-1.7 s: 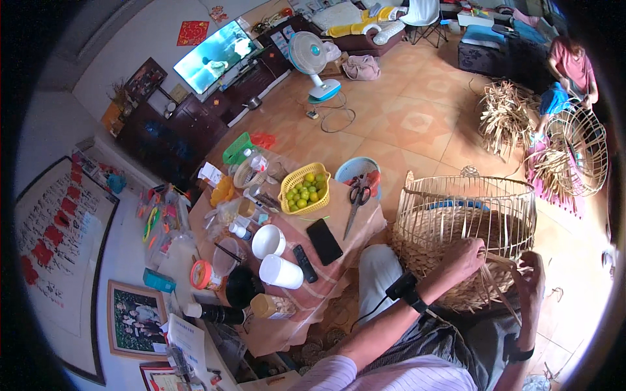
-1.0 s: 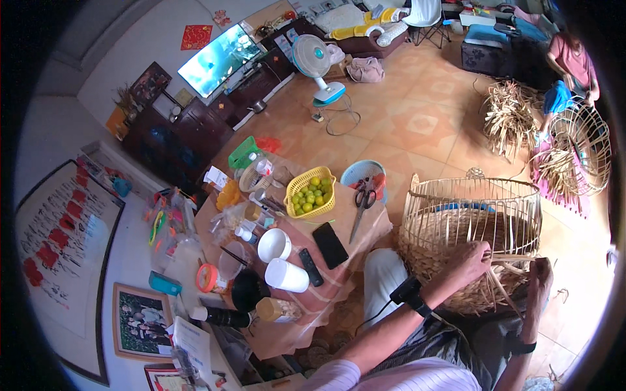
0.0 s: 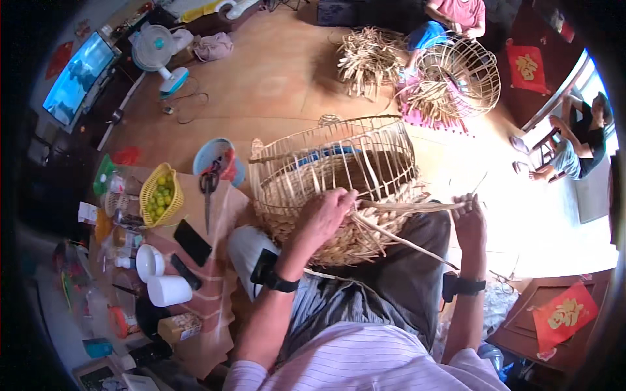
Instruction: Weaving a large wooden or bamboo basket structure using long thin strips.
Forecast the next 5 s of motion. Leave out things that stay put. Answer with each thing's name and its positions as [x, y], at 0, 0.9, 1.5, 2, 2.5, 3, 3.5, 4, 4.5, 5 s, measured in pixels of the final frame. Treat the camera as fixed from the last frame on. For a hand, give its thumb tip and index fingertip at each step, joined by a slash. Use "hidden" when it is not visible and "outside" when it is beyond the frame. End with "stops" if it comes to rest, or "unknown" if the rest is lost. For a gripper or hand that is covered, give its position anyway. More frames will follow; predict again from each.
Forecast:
bunch of straw weaving strands: [411, 206] [448, 237] [400, 209] [380, 207] [387, 210] [380, 207] [373, 210] [376, 208] [392, 210] [392, 210]
single long straw strip: [337, 279] [337, 279] [337, 279] [337, 279] [337, 279] [337, 279] [337, 279] [319, 271] [333, 266] [389, 264]
left hand: [355, 195]/[346, 206] [349, 206]/[341, 199] [349, 216]/[342, 208] [348, 218]/[341, 207] [353, 214]/[342, 204] [327, 207]/[324, 202] [323, 222]/[322, 216] [283, 219]/[293, 220] [275, 210]/[294, 232] [293, 205]/[305, 227]
right hand: [473, 197]/[463, 200] [394, 235]/[395, 229] [416, 211]/[422, 211] [386, 196]/[390, 195] [401, 207]/[407, 205] [390, 218]/[396, 211] [379, 222]/[381, 211] [383, 220]/[390, 211] [331, 275]/[338, 266] [449, 257]/[454, 249]

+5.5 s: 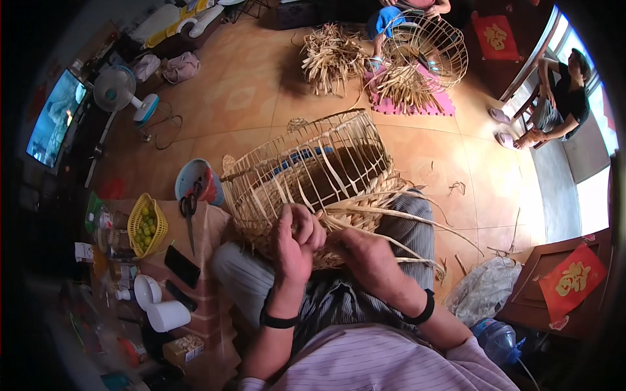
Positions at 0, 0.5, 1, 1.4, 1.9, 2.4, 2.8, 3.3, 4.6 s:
large woven basket: [309, 186] [311, 187] [311, 188] [311, 188] [311, 188] [311, 186] [311, 185] [308, 187] [305, 205]
bunch of straw weaving strands: [366, 207] [361, 205] [362, 206] [362, 207] [356, 209] [357, 203] [353, 202] [369, 186] [350, 149]
single long straw strip: [396, 259] [356, 215] [352, 220] hidden hidden hidden hidden hidden hidden
left hand: [279, 205]/[302, 214] [317, 216]/[318, 205] [322, 217]/[325, 205] [322, 212]/[323, 207] [321, 220]/[324, 211] [326, 226]/[331, 206] [336, 224]/[331, 207] [331, 208]/[324, 207] [340, 207]/[327, 194]
right hand: [337, 250]/[340, 240] [361, 230]/[364, 218] [359, 230]/[364, 223] [346, 235]/[352, 225] [354, 231]/[351, 219] [353, 220]/[342, 216] [337, 214]/[348, 211] [395, 193]/[396, 176] [341, 164]/[342, 165]

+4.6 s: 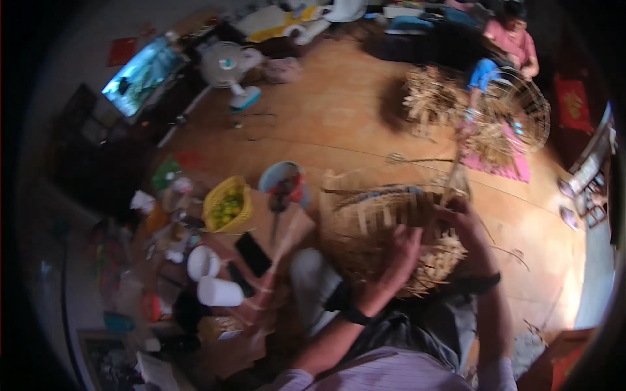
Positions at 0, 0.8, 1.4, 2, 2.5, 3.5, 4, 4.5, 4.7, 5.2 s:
large woven basket: [393, 235] [397, 227] [399, 228] [397, 226] [400, 221] [407, 219] [410, 217] [408, 218] [407, 218] [404, 222]
bunch of straw weaving strands: [448, 195] [415, 200] [417, 202] [424, 210] [422, 223] [424, 218] [430, 212] [436, 214] [440, 213] [440, 193]
left hand: [424, 245]/[418, 230] [420, 240]/[419, 238] [426, 232]/[421, 235] [432, 232]/[423, 235] [423, 237]/[419, 232] [408, 255]/[408, 245] [406, 251]/[404, 244] [409, 249]/[412, 225] [410, 248]/[412, 231] [417, 239]/[408, 240]
right hand: [437, 207]/[437, 208] [428, 210]/[428, 205] [432, 218]/[439, 206] [444, 234]/[452, 229] [439, 252]/[446, 245] [441, 231]/[435, 235] [448, 213]/[445, 226] [469, 225]/[455, 235] [462, 222]/[454, 230] [438, 223]/[444, 236]

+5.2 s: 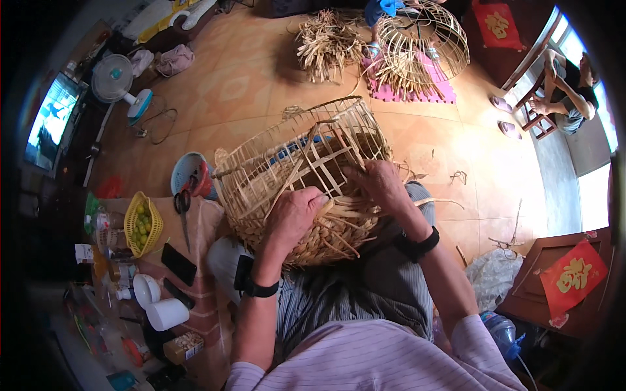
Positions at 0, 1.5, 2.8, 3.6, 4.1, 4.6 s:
large woven basket: [303, 182] [300, 192] [304, 194] [305, 193] [300, 195] [300, 194]
bunch of straw weaving strands: [337, 137] [360, 212] [329, 251] [363, 226] [345, 169] [307, 144]
left hand: [323, 197]/[315, 200] [292, 229]/[298, 207] [297, 217]/[300, 207] [304, 229]/[305, 217] [303, 222]/[298, 209] [318, 224]/[302, 196]
right hand: [345, 172]/[358, 184] [417, 190]/[401, 203] [358, 286]/[365, 276] [433, 220]/[413, 218] [320, 189]/[319, 189] [295, 171]/[295, 169]

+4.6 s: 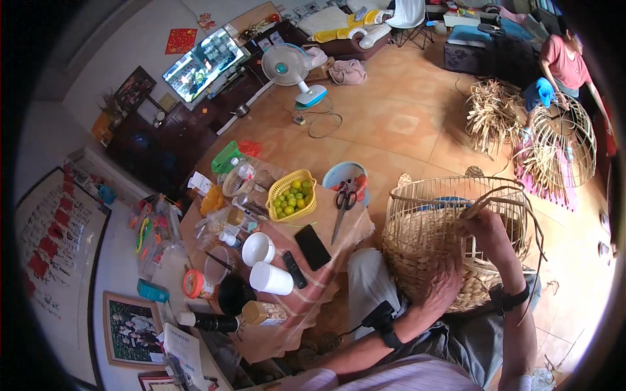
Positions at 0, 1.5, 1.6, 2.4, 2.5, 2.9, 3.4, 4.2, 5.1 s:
bunch of straw weaving strands: [479, 205] [466, 247] [466, 247] [489, 278] [494, 281] [489, 277] [488, 267] [480, 266] [479, 266]
left hand: [453, 272]/[456, 244] [458, 261]/[454, 249] [458, 261]/[453, 250] [458, 265]/[454, 256] [457, 267]/[456, 259] [420, 246]/[430, 243] [449, 279]/[462, 261] [425, 265]/[427, 257] [426, 260]/[426, 254]
right hand: [464, 223]/[462, 221] [465, 290]/[467, 287] [465, 292]/[467, 289] [534, 281]/[525, 284] [538, 286]/[530, 287] [529, 298]/[521, 298] [472, 291]/[482, 275] stops

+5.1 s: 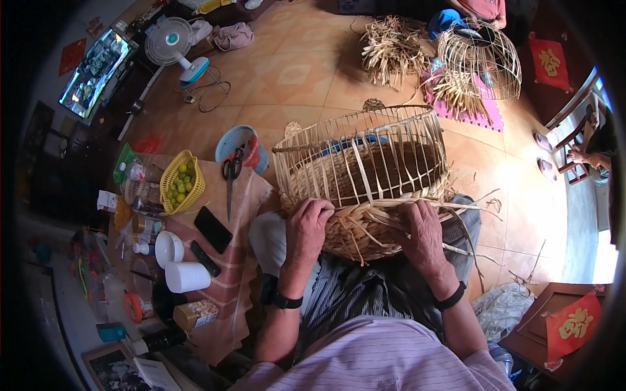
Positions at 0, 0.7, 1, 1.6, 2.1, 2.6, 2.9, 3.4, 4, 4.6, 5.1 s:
black-handled scissors: [231, 179] [231, 179] [231, 179] [231, 179] [231, 179] [231, 179] [231, 179] [233, 175] [217, 185] [368, 290] [390, 250]
left hand: [330, 211]/[327, 206] [327, 212]/[325, 206] [324, 212]/[323, 206] [330, 206]/[327, 204] [288, 215]/[289, 214] [236, 254]/[232, 249] [238, 227]/[234, 222] [234, 197]/[225, 201] [208, 219]/[211, 222] [340, 275]/[349, 265] [328, 212]/[325, 202]
right hand: [396, 228]/[404, 211] [400, 228]/[407, 212] [416, 229]/[410, 217] [411, 227]/[418, 225] [409, 228]/[416, 226] [417, 225]/[423, 223] [421, 225]/[425, 222] [416, 238]/[420, 224] [418, 238]/[418, 228] [377, 294]/[366, 281] [396, 283]/[396, 248]

